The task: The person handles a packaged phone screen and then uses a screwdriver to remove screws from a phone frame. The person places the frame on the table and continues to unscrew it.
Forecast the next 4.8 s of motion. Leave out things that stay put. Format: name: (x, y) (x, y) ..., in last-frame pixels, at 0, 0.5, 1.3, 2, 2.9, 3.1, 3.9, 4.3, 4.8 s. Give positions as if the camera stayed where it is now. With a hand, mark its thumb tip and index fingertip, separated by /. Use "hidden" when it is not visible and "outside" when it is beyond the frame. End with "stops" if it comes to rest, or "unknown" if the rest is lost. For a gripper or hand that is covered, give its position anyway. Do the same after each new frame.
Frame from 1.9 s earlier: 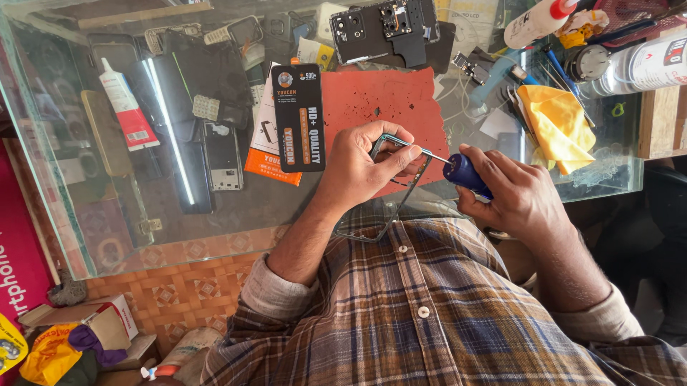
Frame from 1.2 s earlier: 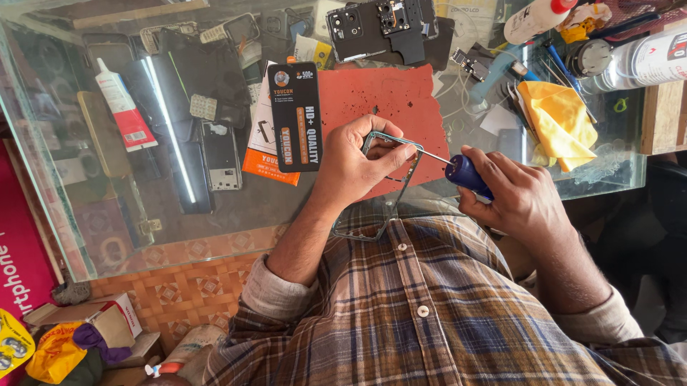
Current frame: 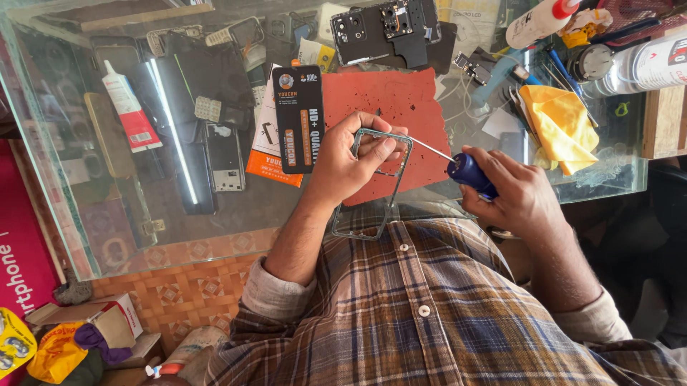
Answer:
teal phone frame: (371, 183) (371, 185) (378, 196) (386, 145) (396, 120) stops
blue electric screwdriver: (473, 176) (469, 181) (499, 158) (444, 178) (443, 175) (434, 177) stops
left hand: (391, 140)/(386, 131) (389, 145)/(380, 135) (406, 168)/(395, 154) (347, 108)/(364, 88) (380, 130)/(376, 106) (382, 131)/(379, 106) (386, 131)/(383, 108) stops
right hand: (467, 187)/(469, 147) (461, 193)/(462, 154) (482, 169)/(494, 130) (438, 190)/(441, 153) (434, 187)/(444, 148) (426, 186)/(438, 145) stops

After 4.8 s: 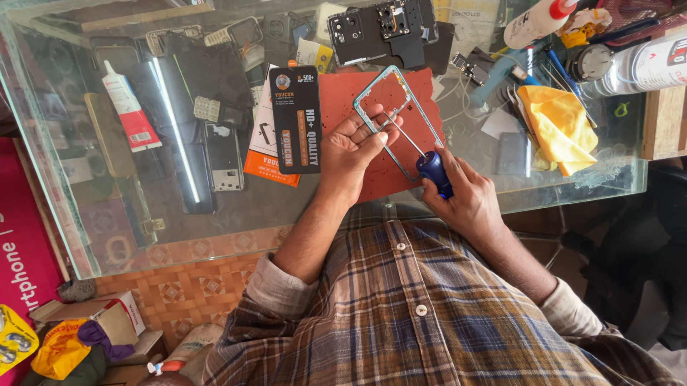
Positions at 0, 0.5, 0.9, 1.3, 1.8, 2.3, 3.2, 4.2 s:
teal phone frame: (398, 122) (395, 126) (395, 127) (394, 130) (371, 116) (375, 112) (372, 109) (465, 102)
blue electric screwdriver: (436, 174) (436, 175) (436, 174) (440, 168) (476, 169) (467, 178) (459, 176) (543, 126)
left hand: (384, 134)/(382, 110) (380, 138)/(381, 109) (378, 138)/(380, 109) (375, 140)/(378, 111) (351, 116)/(356, 96) (382, 137)/(348, 95) (381, 131)/(341, 92) (336, 112)/(271, 88)
right hand: (427, 182)/(439, 143) (425, 185)/(437, 145) (426, 184)/(437, 146) (430, 176)/(444, 140) (463, 177)/(471, 148) (452, 186)/(459, 157) (450, 183)/(462, 153) (443, 143)/(479, 96)

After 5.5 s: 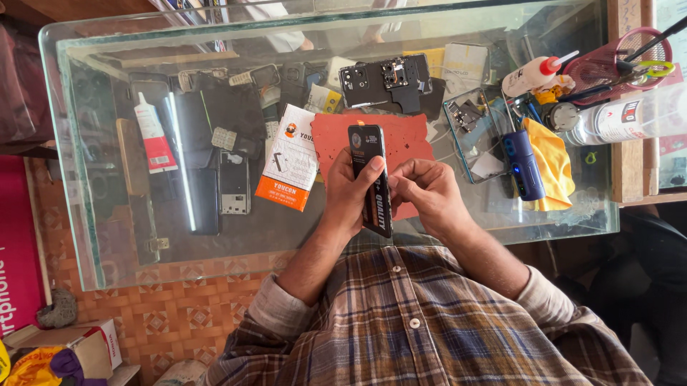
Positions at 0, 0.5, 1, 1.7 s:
phone with black HD+ Quality screen film: (371, 180) (373, 180) (380, 161) (388, 162)
left hand: (375, 160)/(373, 155) (379, 160)/(376, 153) (350, 153)/(363, 137) (351, 156)/(370, 138)
right hand: (394, 179)/(392, 185) (398, 181)/(395, 185) (391, 203)/(387, 168) (404, 194)/(394, 165)

